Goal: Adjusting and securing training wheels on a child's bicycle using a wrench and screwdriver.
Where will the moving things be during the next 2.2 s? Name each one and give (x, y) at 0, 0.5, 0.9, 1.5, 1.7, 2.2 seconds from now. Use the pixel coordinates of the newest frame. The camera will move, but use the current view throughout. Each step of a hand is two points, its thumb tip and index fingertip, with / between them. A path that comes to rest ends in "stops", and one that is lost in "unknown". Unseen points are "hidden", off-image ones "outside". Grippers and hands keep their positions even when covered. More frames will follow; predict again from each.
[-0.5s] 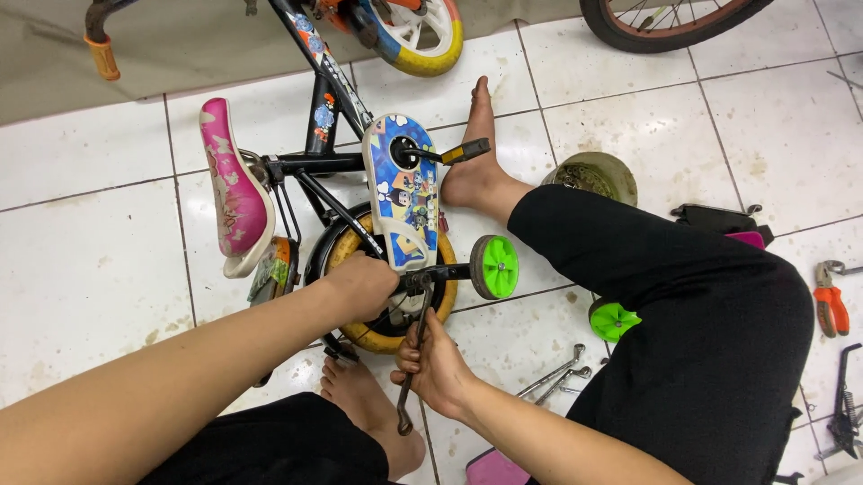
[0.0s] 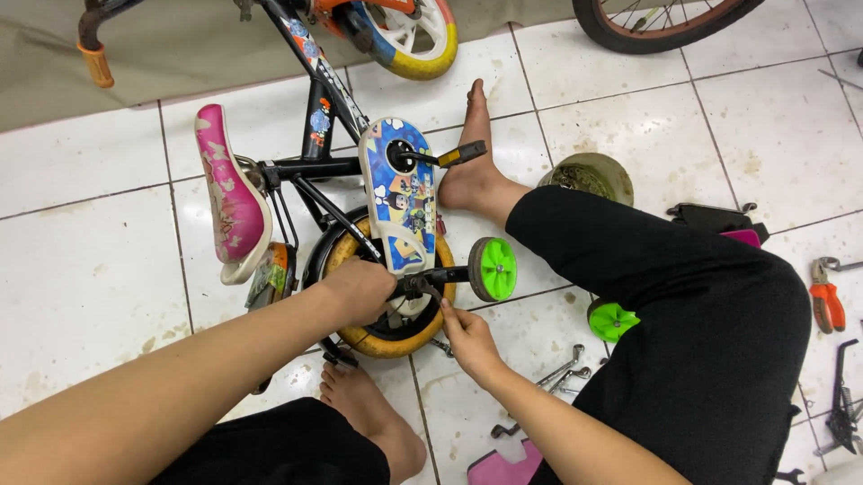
right hand: (444, 302)/(447, 342) (447, 295)/(453, 319) (444, 301)/(452, 330) (445, 298)/(454, 329) (448, 293)/(450, 319) (444, 292)/(444, 304)

